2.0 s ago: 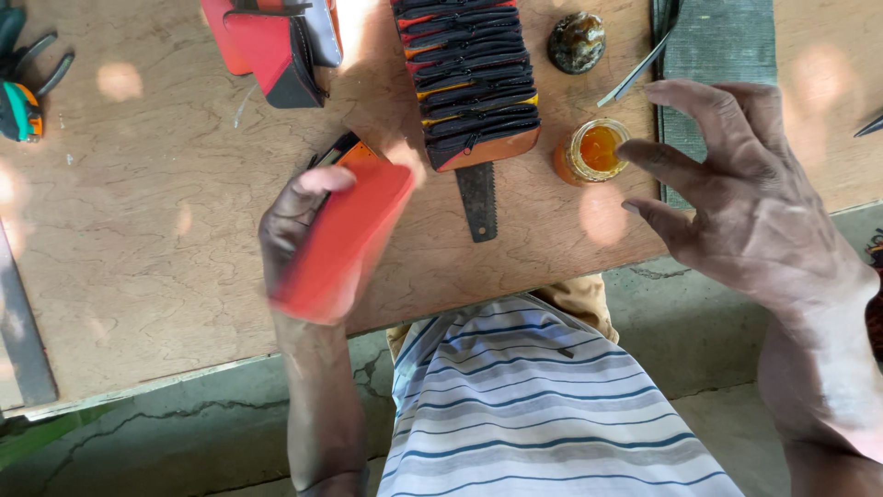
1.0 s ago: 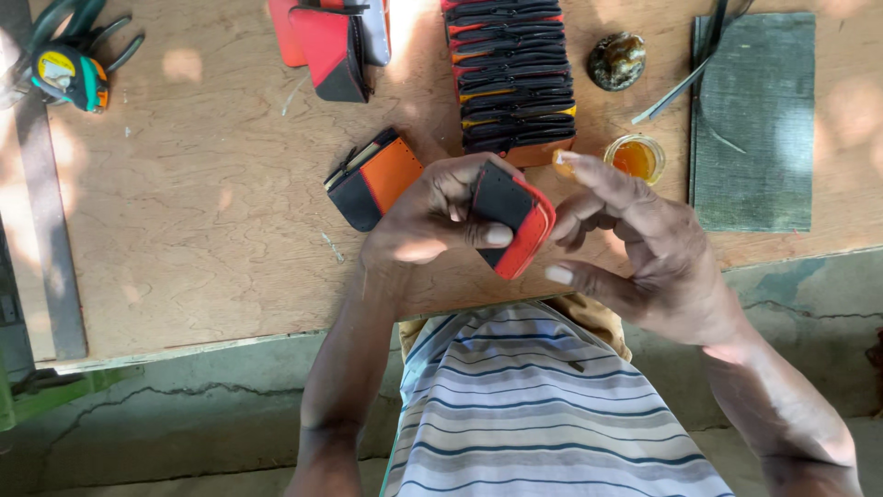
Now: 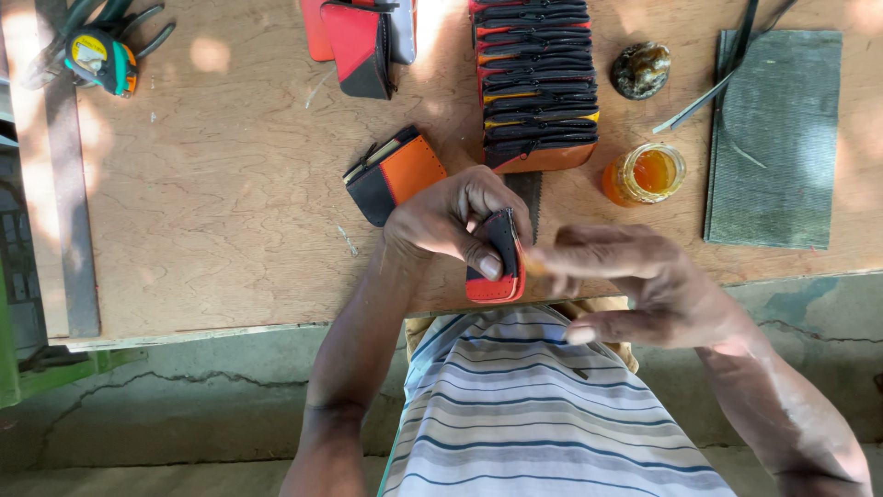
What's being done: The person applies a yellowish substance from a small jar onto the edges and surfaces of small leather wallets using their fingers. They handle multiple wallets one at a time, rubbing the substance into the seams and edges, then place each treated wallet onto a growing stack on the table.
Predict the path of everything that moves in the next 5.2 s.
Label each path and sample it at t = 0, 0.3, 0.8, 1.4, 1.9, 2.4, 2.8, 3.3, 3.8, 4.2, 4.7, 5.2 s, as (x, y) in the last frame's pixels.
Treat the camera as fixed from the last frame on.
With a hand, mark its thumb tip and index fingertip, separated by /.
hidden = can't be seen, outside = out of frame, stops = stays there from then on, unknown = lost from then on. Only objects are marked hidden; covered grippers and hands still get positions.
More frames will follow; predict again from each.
red and black leather wallet: (497, 258) (496, 257) (490, 241) (482, 230) (478, 259) (488, 243) (497, 222) (508, 224) (555, 242) (560, 242) (558, 240) (551, 232)
left hand: (500, 285)/(527, 259) (494, 284)/(513, 257) (495, 261)/(518, 235) (484, 228)/(506, 214) (472, 284)/(484, 260) (495, 239)/(509, 230) (490, 186)/(522, 188) (512, 189)/(530, 172) (548, 225)/(558, 212) (551, 233)/(571, 211) (553, 235)/(569, 204) (544, 229)/(559, 190)
right hand: (572, 341)/(535, 251) (558, 335)/(522, 252) (551, 311)/(525, 259) (572, 259)/(513, 241) (551, 246)/(509, 210) (541, 258)/(507, 219) (575, 228)/(517, 211) (593, 249)/(536, 230) (686, 240)/(674, 174) (682, 228)/(673, 177) (725, 257)/(801, 154) (608, 330)/(590, 231)

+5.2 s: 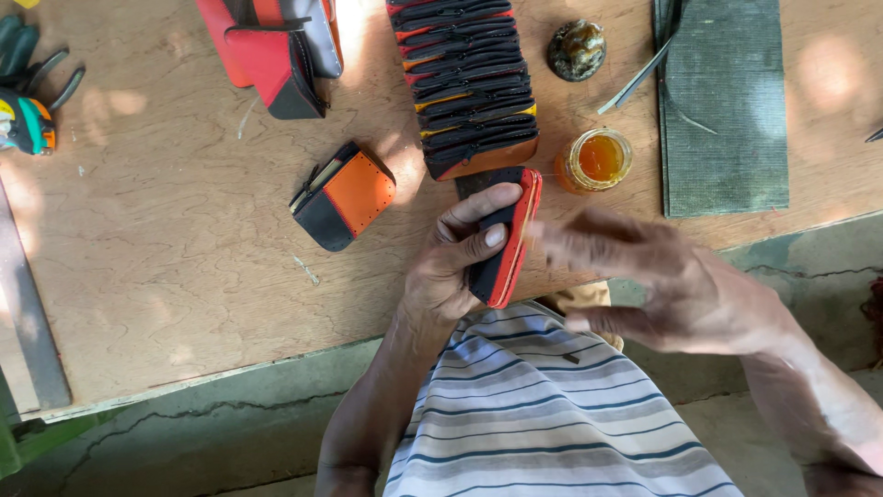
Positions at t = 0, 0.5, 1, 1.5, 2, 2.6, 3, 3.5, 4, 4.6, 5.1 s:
red and black leather wallet: (506, 236) (483, 215) (450, 194) (445, 220) (448, 195) (446, 196) (464, 200) (474, 198) (462, 183) (447, 175) (442, 172)
left hand: (498, 234)/(508, 191) (477, 231)/(482, 165) (451, 223)/(443, 147) (436, 255)/(440, 177) (445, 212)/(443, 139) (447, 223)/(444, 173) (458, 208)/(458, 173) (474, 204)/(473, 169) (457, 185)/(467, 164) (442, 175)/(444, 155) (439, 179)/(437, 152)
right hand: (575, 333)/(537, 239) (543, 294)/(507, 227) (549, 246)/(482, 225) (521, 271)/(507, 185) (503, 297)/(457, 235) (613, 211)/(602, 159) (635, 222)/(627, 172) (563, 311)/(545, 194) (563, 212)/(523, 186) (536, 231)/(489, 217) (582, 190)/(506, 174)

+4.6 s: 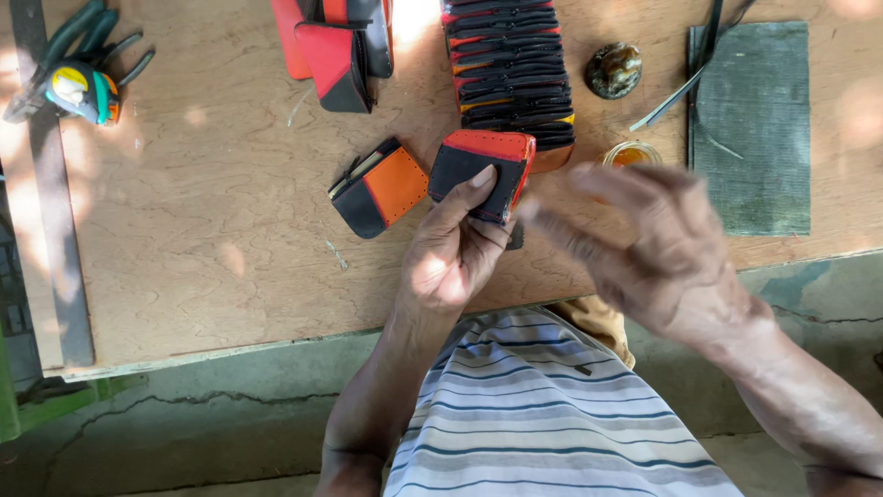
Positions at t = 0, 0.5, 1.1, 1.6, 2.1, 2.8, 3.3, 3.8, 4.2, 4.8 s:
red and black leather wallet: (481, 174) (477, 171) (484, 177) (492, 172) (493, 193) (447, 244) (441, 215) (444, 243) (450, 245) (454, 242)
left hand: (477, 173)/(481, 155) (474, 176)/(474, 152) (480, 181)/(479, 156) (486, 183)/(494, 165) (473, 203)/(499, 177) (455, 255)/(489, 219) (438, 224)/(475, 185) (449, 253)/(491, 223) (455, 255)/(497, 218) (458, 250)/(499, 210)
right hand: (563, 233)/(522, 212) (610, 199)/(541, 174) (580, 207)/(534, 189) (593, 207)/(541, 181) (592, 196)/(561, 150) (564, 245)/(526, 210) (649, 191)/(635, 137) (599, 241)/(521, 207) (599, 215)/(522, 200) (590, 228)/(524, 208)

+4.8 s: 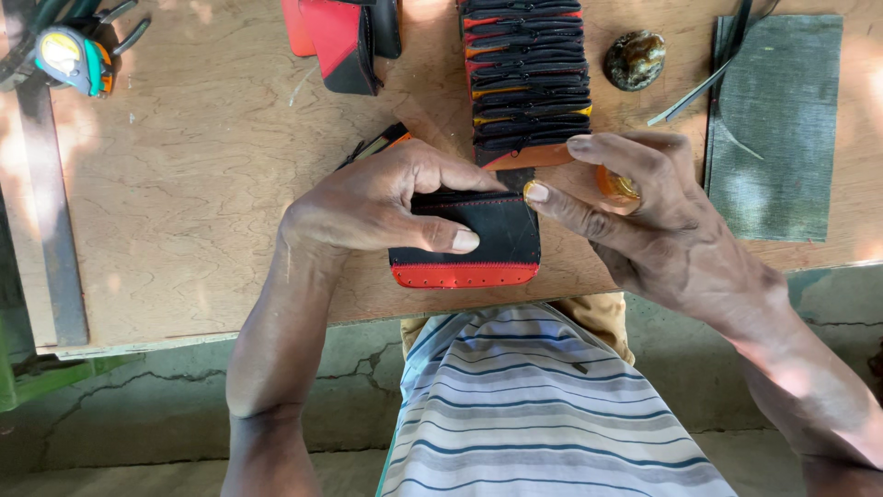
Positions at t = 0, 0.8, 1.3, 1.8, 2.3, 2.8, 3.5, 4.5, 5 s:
red and black leather wallet: (465, 239) (451, 210) (457, 207) (463, 196) (467, 189) (471, 195) (464, 174) (440, 134) (435, 130)
left hand: (470, 248)/(512, 206) (452, 221)/(489, 169) (461, 220)/(487, 170) (462, 206)/(471, 146) (465, 201)/(470, 142) (475, 208)/(480, 146) (468, 183)/(460, 118) (447, 141)/(431, 82) (446, 138)/(430, 83)
right hand: (602, 228)/(539, 206) (597, 247)/(553, 247) (610, 188)/(532, 189) (600, 180)/(529, 176) (607, 203)/(542, 174) (599, 181)/(530, 162) (594, 219)/(517, 190) (563, 226)/(509, 195) (569, 213)/(505, 180)

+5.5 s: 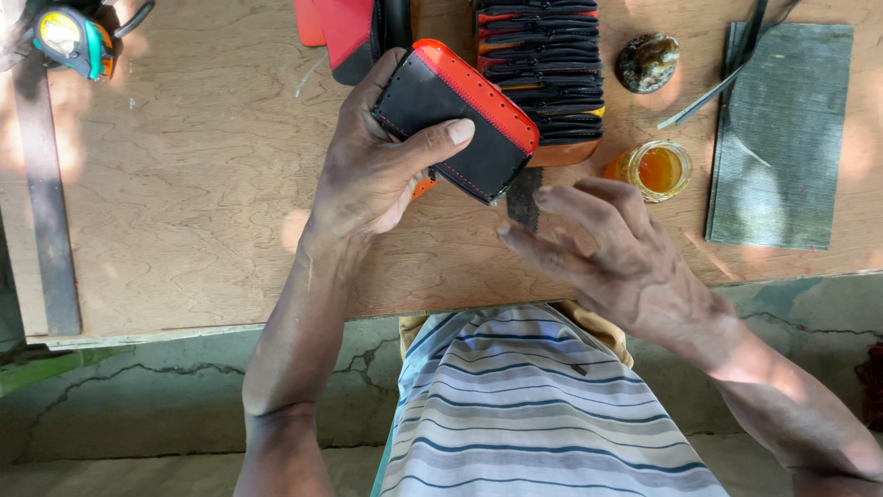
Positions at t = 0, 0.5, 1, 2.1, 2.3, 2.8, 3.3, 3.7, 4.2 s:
red and black leather wallet: (455, 121) (533, 133) (538, 149) (503, 247) (501, 247) (500, 247) (496, 235) (490, 217) (496, 212)
left hand: (464, 131)/(446, 81) (506, 162)/(526, 133) (518, 157)/(510, 147) (521, 262)/(547, 224) (521, 262)/(547, 224) (516, 261)/(544, 225) (508, 246)/(541, 192) (493, 223)/(508, 172) (499, 222)/(512, 157)
right hand: (563, 239)/(503, 227) (668, 239)/(672, 177) (683, 240)/(683, 193) (606, 309)/(598, 211) (603, 315)/(590, 224) (600, 326)/(584, 218) (594, 319)/(574, 219) (590, 309)/(576, 236) (567, 290)/(566, 181)

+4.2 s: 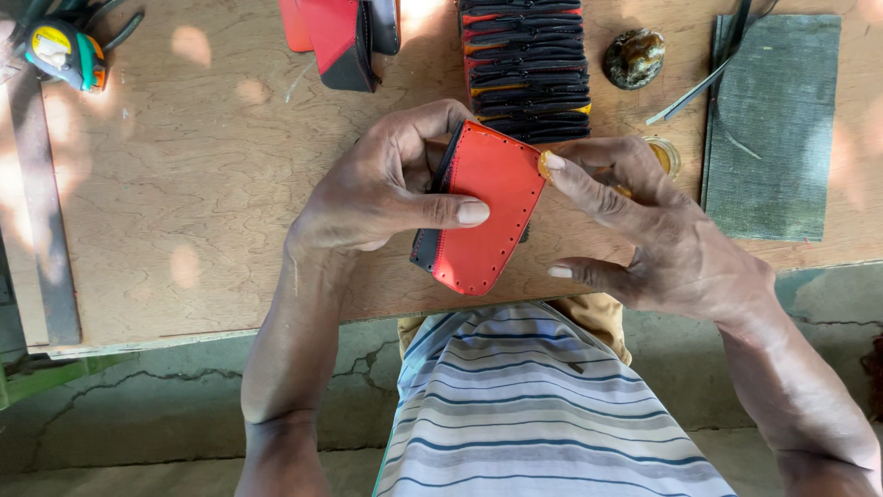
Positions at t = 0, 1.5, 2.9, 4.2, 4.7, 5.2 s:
red and black leather wallet: (480, 207) (450, 140) (439, 118) (547, 176) (554, 161) (554, 156)
left hand: (482, 216)/(495, 152) (455, 143)/(439, 94) (442, 124)/(428, 72) (553, 181)/(557, 163) (561, 166)/(567, 150) (564, 162)/(567, 145)
right hand: (557, 283)/(547, 173) (548, 258)/(531, 177) (542, 250)/(482, 210) (680, 188)/(697, 137) (693, 184)/(713, 135) (683, 189)/(705, 141)

